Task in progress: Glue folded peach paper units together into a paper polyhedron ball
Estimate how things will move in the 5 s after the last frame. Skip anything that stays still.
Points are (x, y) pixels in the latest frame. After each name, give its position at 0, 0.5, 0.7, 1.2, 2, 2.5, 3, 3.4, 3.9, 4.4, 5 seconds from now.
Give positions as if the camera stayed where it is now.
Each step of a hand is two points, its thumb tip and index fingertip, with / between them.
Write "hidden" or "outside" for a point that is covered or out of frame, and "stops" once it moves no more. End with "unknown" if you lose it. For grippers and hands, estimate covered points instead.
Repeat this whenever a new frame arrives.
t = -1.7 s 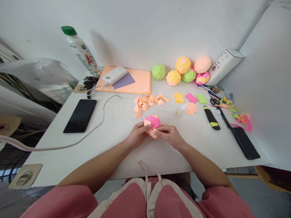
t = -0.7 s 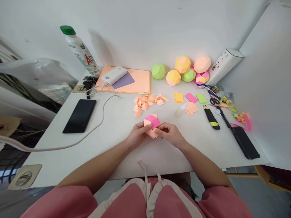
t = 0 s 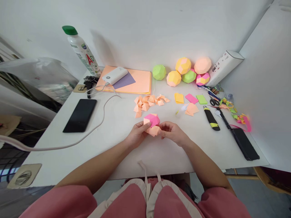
left hand: (151, 122)/(153, 127) (152, 123)/(156, 129) (152, 124)/(155, 129) (152, 124)/(155, 129) (153, 126)/(155, 129) (154, 127)/(156, 130) (153, 127)/(154, 128) (152, 124)/(153, 127) (151, 125)/(150, 127) (154, 126)/(154, 128) (156, 128)/(159, 129)
right hand: (157, 132)/(158, 130) (157, 130)/(159, 134) (156, 130)/(159, 133) (156, 131)/(161, 134) (157, 130)/(162, 134) (156, 130)/(163, 134) (156, 131)/(158, 132) (153, 133)/(155, 131) (152, 132)/(158, 135) (158, 126)/(159, 127) (155, 133)/(154, 131)

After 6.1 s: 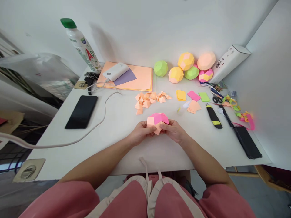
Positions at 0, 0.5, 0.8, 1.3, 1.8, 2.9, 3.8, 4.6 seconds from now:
left hand: (157, 128)/(156, 130) (158, 127)/(156, 130) (157, 127)/(157, 129) (158, 128)/(159, 129) (159, 132)/(156, 134) (156, 127)/(156, 115) (154, 123)/(154, 115) (156, 129)/(155, 117)
right hand: (160, 125)/(159, 126) (160, 125)/(159, 126) (159, 124)/(158, 126) (158, 126)/(156, 128) (163, 121)/(160, 122) (165, 121)/(164, 123) (161, 123)/(160, 123) (158, 132)/(156, 121)

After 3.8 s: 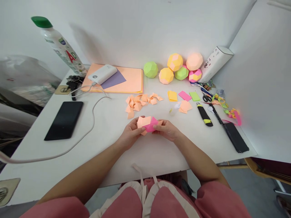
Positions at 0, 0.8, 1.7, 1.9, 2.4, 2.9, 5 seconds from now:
left hand: (146, 126)/(145, 117) (148, 132)/(147, 119) (145, 125)/(147, 119) (144, 125)/(148, 122) (150, 131)/(152, 127) (151, 132)/(153, 127) (148, 134)/(150, 131)
right hand: (153, 126)/(152, 126) (150, 135)/(148, 124) (151, 131)/(152, 121) (152, 129)/(153, 119) (152, 127)/(153, 118) (151, 129)/(152, 119) (172, 121)/(170, 118)

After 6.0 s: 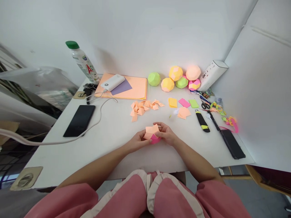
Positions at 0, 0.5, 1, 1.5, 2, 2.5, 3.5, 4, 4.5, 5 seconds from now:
unfinished pink and peach paper ball: (152, 133) (155, 131) (156, 132) (158, 140) (154, 142) (153, 143) (153, 143) (154, 143) (156, 143) (157, 147)
left hand: (153, 139)/(155, 134) (148, 132)/(152, 129) (152, 137)/(152, 132) (149, 134)/(151, 124) (151, 137)/(153, 132) (153, 138)/(152, 133) (153, 139)/(153, 134) (154, 139)/(153, 134) (153, 138)/(153, 134) (155, 141)/(154, 142)
right hand: (156, 133)/(154, 124) (158, 129)/(158, 121) (163, 127)/(161, 119) (161, 136)/(158, 125) (157, 139)/(155, 133) (155, 140)/(153, 134) (154, 141)/(152, 134) (154, 141)/(153, 134) (158, 136)/(155, 129) (156, 137)/(155, 133)

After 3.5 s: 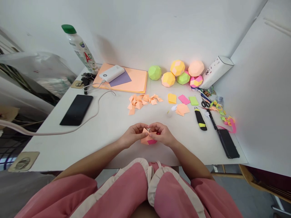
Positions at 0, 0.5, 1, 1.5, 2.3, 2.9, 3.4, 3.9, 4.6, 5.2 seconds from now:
unfinished pink and peach paper ball: (149, 137) (149, 137) (152, 137) (152, 141) (164, 131) (156, 130) stops
small white glue bottle: (174, 108) (174, 108) (174, 108) (174, 108) (175, 109) (170, 120) (168, 121) (169, 123) stops
left hand: (149, 133)/(149, 128) (149, 133)/(149, 128) (148, 132)/(149, 128) (150, 136)/(149, 136) (161, 125)/(161, 126) (155, 122)/(155, 124) stops
right hand: (149, 135)/(148, 129) (149, 135)/(149, 129) (154, 131)/(152, 124) (152, 132)/(151, 128) (171, 115)/(175, 106) (169, 122)/(166, 116) (172, 123)/(165, 117) (171, 126)/(167, 120) stops

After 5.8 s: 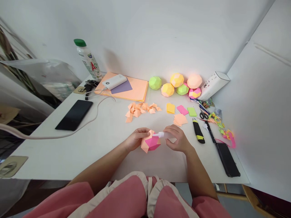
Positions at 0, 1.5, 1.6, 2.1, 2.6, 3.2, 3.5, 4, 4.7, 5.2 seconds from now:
small white glue bottle: (165, 135) (166, 133) (166, 133) (169, 127) (172, 123) stops
left hand: (150, 134)/(151, 135) (151, 135)/(151, 136) (151, 136)/(151, 136) (150, 136)/(150, 137) (149, 138)/(150, 139) (150, 139)/(151, 140) stops
right hand: (168, 138)/(163, 132) (169, 137)/(163, 132) (169, 137)/(163, 131) (167, 132)/(169, 124) (167, 126)/(173, 122) (173, 129)/(178, 116) (167, 133)/(164, 131) (158, 141)/(156, 138) stops

